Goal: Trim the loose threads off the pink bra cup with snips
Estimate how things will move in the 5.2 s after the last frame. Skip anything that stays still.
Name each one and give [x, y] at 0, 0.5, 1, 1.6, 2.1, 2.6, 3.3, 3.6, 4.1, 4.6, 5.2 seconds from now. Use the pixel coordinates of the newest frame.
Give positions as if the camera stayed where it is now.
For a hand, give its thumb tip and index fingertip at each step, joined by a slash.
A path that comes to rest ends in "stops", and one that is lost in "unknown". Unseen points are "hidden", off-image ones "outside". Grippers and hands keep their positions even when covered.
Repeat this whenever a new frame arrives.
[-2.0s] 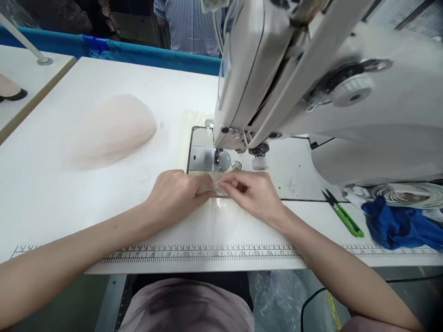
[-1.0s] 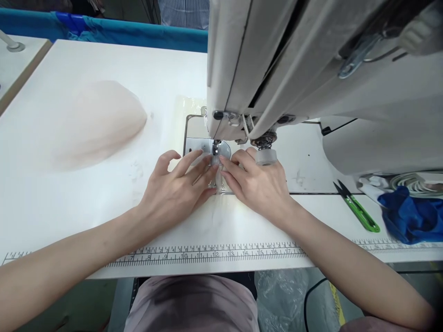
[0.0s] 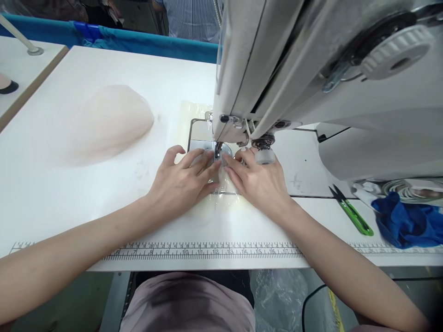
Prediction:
sheer pale pink mesh bra cup: [217, 186] [218, 190] [223, 163] [219, 188] [218, 177] [217, 169] [217, 169] [215, 157] [219, 169] [217, 164] [217, 159]
left hand: [217, 177]/[220, 163] [200, 205]/[207, 197] [221, 161]/[206, 175] [211, 194]/[219, 188] [209, 187]/[219, 176] [211, 175]/[219, 164] [210, 171]/[219, 161] [217, 153]/[220, 163] [208, 184]/[222, 176] [210, 176]/[221, 166] [207, 175]/[218, 167]
right hand: [229, 164]/[225, 157] [236, 191]/[234, 194] [238, 163]/[225, 163] [236, 182]/[225, 191] [234, 177]/[228, 182] [233, 165]/[222, 160] [232, 166]/[222, 168] [230, 158]/[227, 161] [230, 176]/[223, 182] [231, 167]/[225, 174] [237, 169]/[222, 166]

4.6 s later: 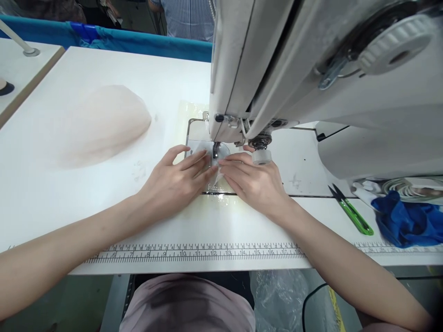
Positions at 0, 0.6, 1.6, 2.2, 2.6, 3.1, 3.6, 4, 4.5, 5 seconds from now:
sheer pale pink mesh bra cup: [215, 164] [214, 159] [212, 155] [211, 163] [215, 167] [215, 168] [216, 168] [213, 173] [213, 172] [213, 168]
left hand: [207, 176]/[218, 167] [204, 176]/[215, 168] [205, 168]/[215, 160] [204, 171]/[211, 166] [211, 181]/[216, 167] [215, 185]/[220, 168] [215, 188]/[217, 163] [202, 182]/[209, 181] [204, 190]/[213, 180] [209, 185]/[215, 174]
right hand: [228, 167]/[223, 174] [235, 169]/[219, 166] [236, 165]/[219, 159] [228, 176]/[213, 176] [232, 170]/[223, 166] [233, 168]/[222, 163] [232, 168]/[221, 163] [211, 207]/[216, 176] [221, 187]/[217, 189] [224, 182]/[217, 181]

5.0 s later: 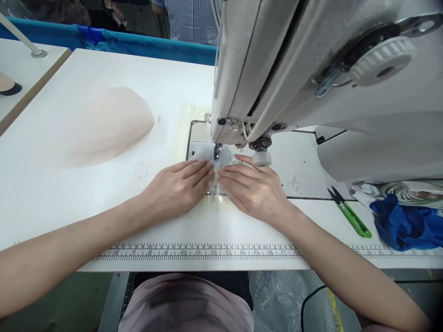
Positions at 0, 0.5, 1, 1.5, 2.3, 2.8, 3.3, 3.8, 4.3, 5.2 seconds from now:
sheer pale pink mesh bra cup: [215, 169] [216, 164] [215, 159] [214, 157] [208, 154] [206, 178] [214, 199] [207, 201] [213, 200] [213, 204]
left hand: [211, 186]/[217, 175] [209, 181]/[217, 170] [212, 182]/[215, 166] [213, 177]/[214, 161] [209, 179]/[213, 163] [188, 175]/[176, 187] [200, 185]/[212, 178] [200, 175]/[206, 182] [211, 181]/[216, 183] [213, 182]/[213, 184]
right hand: [225, 183]/[218, 182] [224, 178]/[217, 178] [221, 178]/[218, 171] [220, 174]/[221, 165] [230, 168]/[228, 162] [223, 174]/[221, 169] [208, 194]/[216, 181] [215, 187]/[218, 178] [218, 181]/[218, 180] [216, 187]/[214, 184]

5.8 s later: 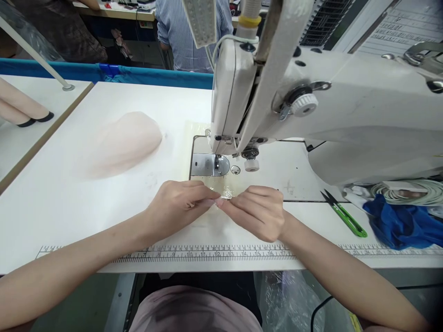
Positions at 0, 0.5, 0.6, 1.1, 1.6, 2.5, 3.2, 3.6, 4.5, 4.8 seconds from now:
sheer pale pink mesh bra cup: [215, 221] [212, 204] [213, 204] [213, 198] [215, 193] [216, 190] [216, 175] [217, 185] [213, 174] [213, 169]
left hand: [213, 196]/[217, 200] [209, 189]/[214, 178] [208, 193]/[218, 188] [214, 192]/[224, 178] [216, 186]/[219, 174] [217, 197]/[213, 186] [215, 178]/[208, 187] [211, 195]/[220, 186] [208, 184]/[219, 176] [208, 186]/[218, 179]
right hand: [225, 204]/[218, 215] [218, 180]/[219, 185] [217, 179]/[219, 183] [231, 181]/[221, 176] [230, 181]/[219, 173] [228, 180]/[218, 180] [227, 170]/[223, 174] [228, 184]/[224, 192] [232, 177]/[219, 176] [233, 177]/[220, 177]

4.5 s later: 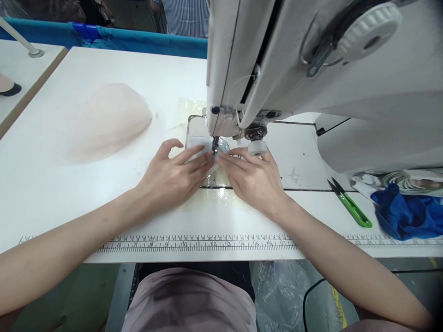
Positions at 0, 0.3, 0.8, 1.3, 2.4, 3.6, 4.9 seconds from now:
sheer pale pink mesh bra cup: [210, 159] [210, 153] [210, 149] [208, 146] [208, 143] [211, 153] [212, 156]
left hand: [204, 170]/[217, 161] [203, 172]/[215, 165] [203, 167]/[216, 161] [203, 164]/[217, 160] [211, 172]/[210, 149] [197, 166]/[216, 162] [197, 167]/[216, 158]
right hand: [231, 162]/[217, 162] [233, 163]/[218, 163] [235, 161]/[218, 158] [236, 160]/[219, 153] [236, 160]/[221, 152] [223, 164]/[220, 157] [229, 165]/[219, 164]

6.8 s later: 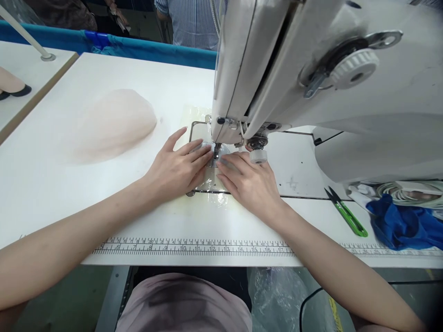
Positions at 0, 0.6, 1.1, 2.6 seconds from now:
sheer pale pink mesh bra cup: [213, 155] [210, 150] [203, 192] [111, 105]
left hand: [205, 166]/[218, 157] [204, 161]/[211, 152] [194, 184]/[177, 184] [90, 75]/[107, 86]
right hand: [220, 171]/[218, 164] [228, 167]/[222, 158] [222, 215]/[216, 185] [121, 108]/[121, 84]

